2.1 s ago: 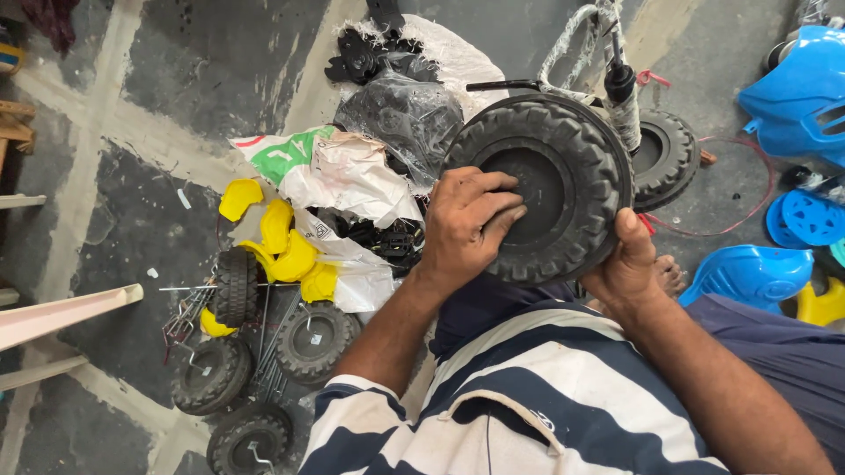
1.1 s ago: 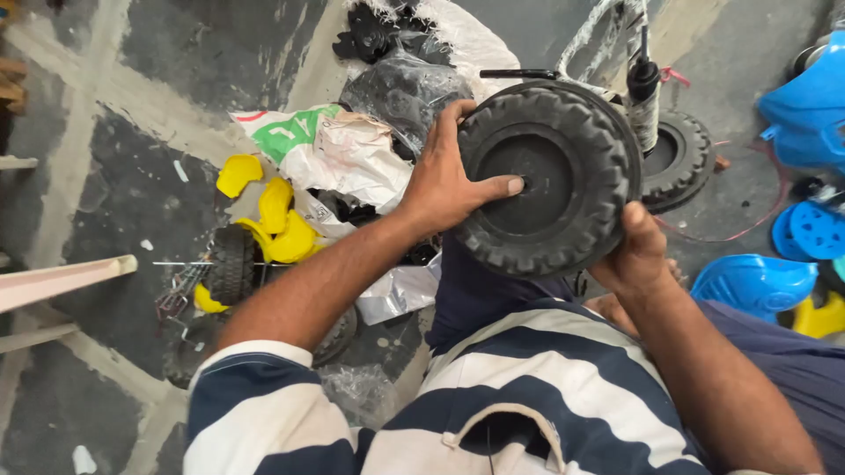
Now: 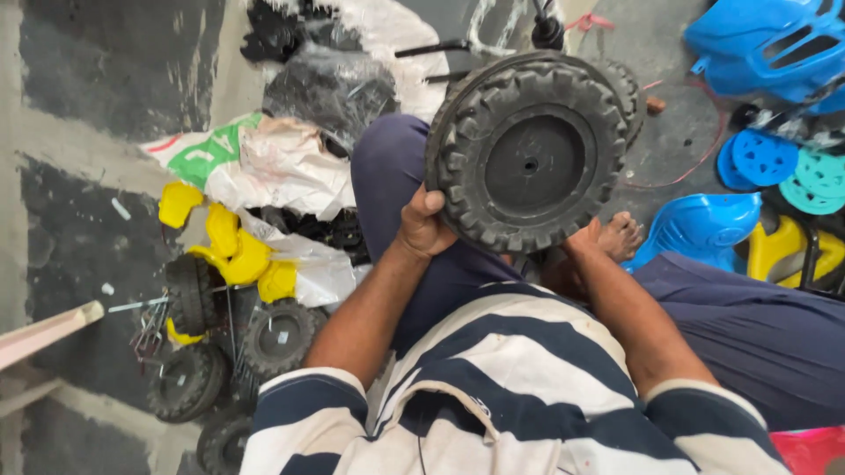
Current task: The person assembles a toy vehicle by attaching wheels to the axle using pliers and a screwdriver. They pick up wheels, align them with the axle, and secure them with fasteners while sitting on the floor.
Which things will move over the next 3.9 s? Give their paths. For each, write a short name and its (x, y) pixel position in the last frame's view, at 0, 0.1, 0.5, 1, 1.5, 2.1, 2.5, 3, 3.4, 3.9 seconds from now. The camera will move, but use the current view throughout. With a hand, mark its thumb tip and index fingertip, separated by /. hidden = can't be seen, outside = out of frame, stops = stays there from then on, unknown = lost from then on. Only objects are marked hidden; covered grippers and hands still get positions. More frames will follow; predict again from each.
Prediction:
red-handled pliers: hidden hidden hidden hidden (676, 236) (628, 227) (612, 214) (609, 222) (598, 260) (687, 238)
left hand: (437, 198)/(471, 164) (435, 201)/(470, 163) (443, 217)/(471, 161) (463, 219)/(483, 158) (479, 218)/(494, 149) (485, 219)/(497, 155) (498, 231)/(502, 162) (508, 240)/(506, 151) (458, 218)/(487, 160) (465, 209)/(486, 154)
right hand: (546, 201)/(559, 197) (543, 205)/(557, 200) (552, 214)/(565, 206) (559, 223)/(568, 214) (698, 241)/(691, 220) (609, 251)/(613, 230) (612, 261)/(626, 231) (604, 267)/(625, 248) (607, 304)/(586, 297) (651, 253)/(702, 225)

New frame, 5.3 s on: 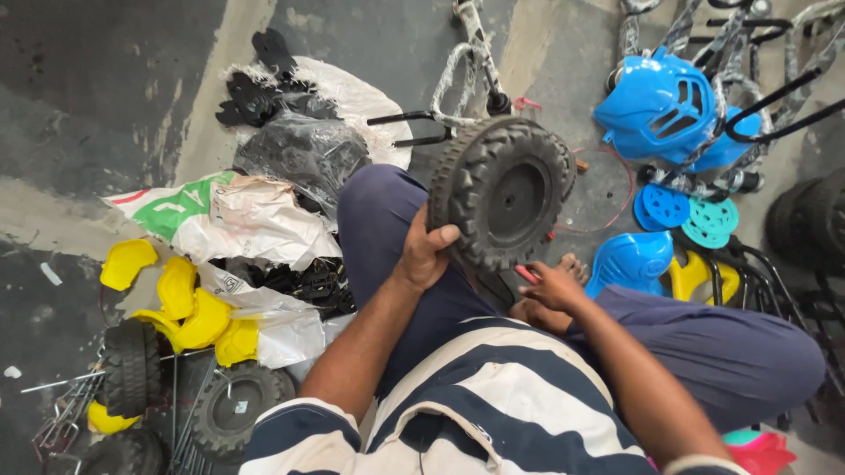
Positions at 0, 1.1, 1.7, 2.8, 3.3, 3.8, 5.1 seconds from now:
black toy wheel: (504, 193) (692, 216) (685, 231) (669, 233) (679, 213) (649, 204) (620, 230)
red-handled pliers: (518, 273) (525, 237) stops
wrapped tricycle frame with wheel: (491, 87) (491, 87) (505, 114) (520, 104) (486, 104) (446, 104) (446, 104)
left hand: (451, 230)/(463, 193) (477, 91)/(468, 78) (520, 37)/(517, 47) (507, 74)/(520, 41) unknown
right hand: (523, 290)/(532, 269) (744, 283)/(725, 226) (724, 281)/(708, 240) (703, 276)/(696, 237) (715, 261)/(701, 225) (682, 248)/(670, 220) (649, 234)/(642, 204)

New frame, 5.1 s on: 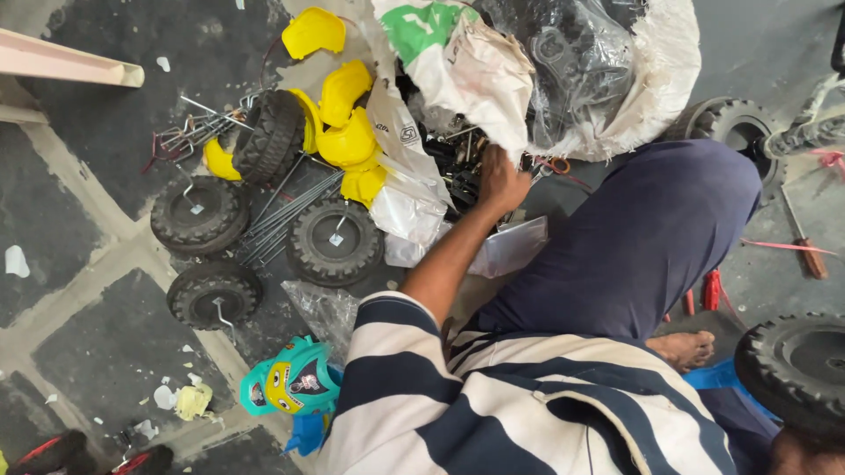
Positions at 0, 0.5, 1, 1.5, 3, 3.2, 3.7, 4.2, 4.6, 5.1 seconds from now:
black toy wheel: (799, 373) (805, 361) (803, 356) (809, 351) outside outside outside outside outside outside
wrapped tricycle frame with wheel: (812, 132) (812, 132) (812, 132) (812, 132) (812, 132) (812, 132) outside outside outside outside
white and green plastic sack: (462, 73) (458, 85) (482, 91) stops
left hand: (525, 170)/(500, 131) (470, 166)/(460, 156) (445, 173)/(447, 165) (443, 163)/(441, 155) outside outside outside outside outside outside
right hand: (842, 405)/outside outside outside outside outside outside outside outside outside outside

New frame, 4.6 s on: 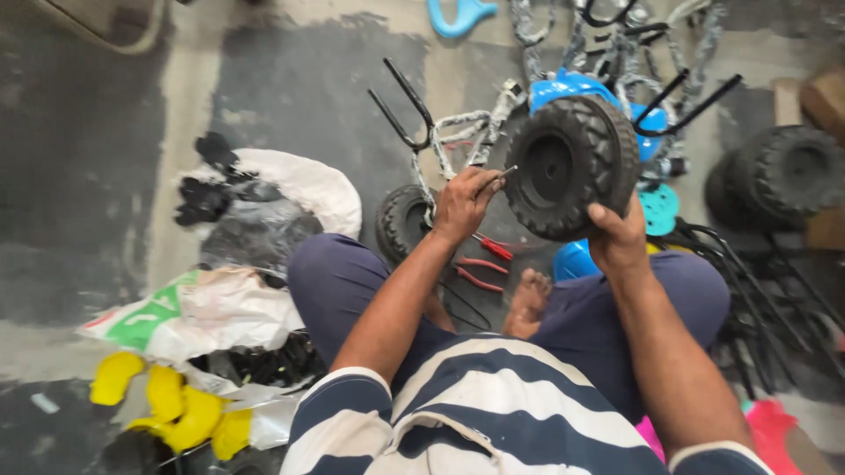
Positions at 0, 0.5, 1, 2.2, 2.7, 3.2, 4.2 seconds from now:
black toy wheel: (570, 166) (546, 166) (534, 168) (518, 175) (525, 177) (525, 180) (524, 197)
wrapped tricycle frame with wheel: (452, 152) (462, 174) (461, 177) (446, 173) (438, 162) (440, 163) (436, 175)
left hand: (499, 186)/(499, 176) (507, 191)/(504, 184) (508, 193)/(506, 189) (484, 204)/(485, 193) (487, 206)/(489, 192) (497, 214)/(493, 195) (503, 226)/(497, 204)
right hand: (596, 207)/(596, 166) (566, 211)/(579, 153) (554, 218)/(566, 157) (551, 229)/(546, 169) (543, 187)/(543, 110) (542, 185)/(563, 122) (542, 190)/(554, 138)

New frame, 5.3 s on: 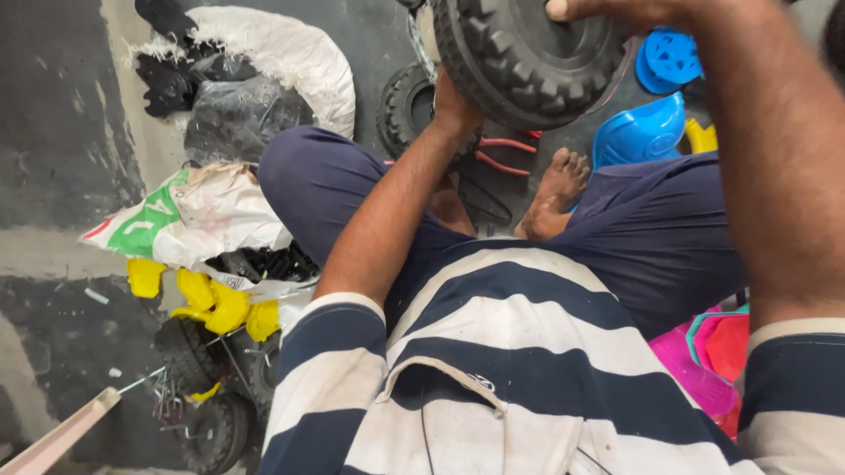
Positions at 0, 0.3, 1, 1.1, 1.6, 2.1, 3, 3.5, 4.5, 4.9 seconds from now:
black toy wheel: (531, 53) (520, 56) (513, 42) (514, 45) (530, 39) (538, 34) (530, 41) (530, 40) (523, 47) (518, 43)
red-handled pliers: (499, 154) (499, 154) (505, 166) (506, 167) (508, 172) outside (650, 32) (620, 52) (608, 62) (636, 25)
wrapped tricycle frame with wheel: (422, 40) (415, 42) outside outside (418, 8) (430, 15) (424, 12) (429, 13) (426, 16) (424, 20)
left hand: (504, 80)/(496, 50) (503, 97)/(497, 61) (507, 97)/(498, 53) (508, 96)/(498, 51) (519, 96)/(514, 54) (532, 90)/(516, 45) (528, 96)/(506, 51) (524, 96)/(512, 53) (515, 97)/(511, 60) (512, 97)/(508, 59)
right hand: (554, 19)/(592, 10) (540, 17)/(575, 0) (487, 155)/(486, 134) (478, 164)/(477, 142) (517, 176)/(512, 153) (797, 39)/outside (676, 91)/(681, 14) (670, 93)/(643, 56) (672, 104)/(643, 43) (667, 83)/(668, 14)

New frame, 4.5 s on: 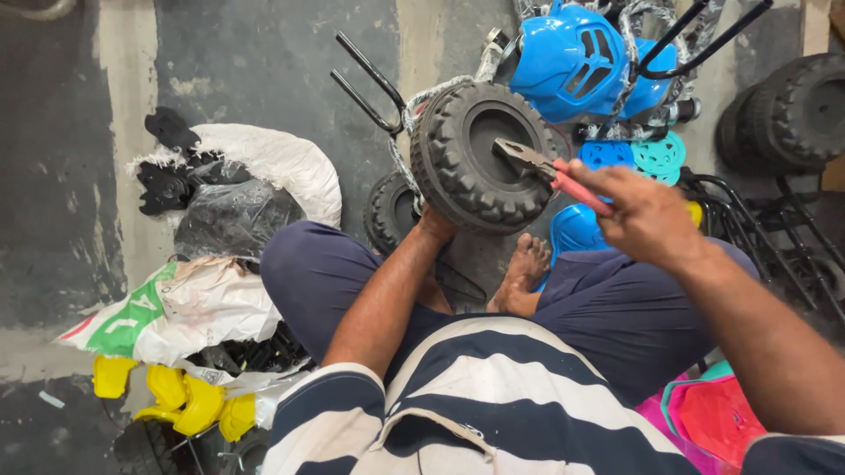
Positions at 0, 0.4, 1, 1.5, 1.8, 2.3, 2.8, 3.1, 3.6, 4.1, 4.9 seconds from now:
black toy wheel: (483, 157) (479, 154) (477, 153) (477, 148) (476, 154) (467, 127) (361, 70) (290, 32) (290, 35) (306, 37) (313, 41)
red-handled pliers: (552, 173) (569, 150) (544, 171) (597, 145) (595, 154) (606, 153) (575, 202) (568, 242) (528, 223) (518, 221) (518, 206)
wrapped tricycle frame with wheel: (404, 132) (401, 135) (399, 135) (400, 136) (398, 141) (380, 119) (414, 103) (388, 102) (391, 108) (396, 109) (410, 104)
left hand: (479, 195)/(475, 167) (476, 194)/(472, 166) (474, 195)/(475, 169) (473, 198)/(474, 173) (475, 196)/(475, 169) (461, 158)/(458, 129) (376, 47)/(372, 50) (350, 24)/(333, 28) (362, 27)/(338, 27) (366, 34)/(345, 31) (380, 35)/(354, 24)
right hand: (604, 208)/(577, 166) (598, 194)/(592, 150) (592, 197)/(577, 160) (589, 181)/(581, 155) (582, 180)/(578, 158) (583, 201)/(603, 177) (569, 244)/(590, 210) (604, 267)/(583, 232) (559, 234)/(533, 214) (555, 228)/(528, 213) (545, 223)/(543, 194)

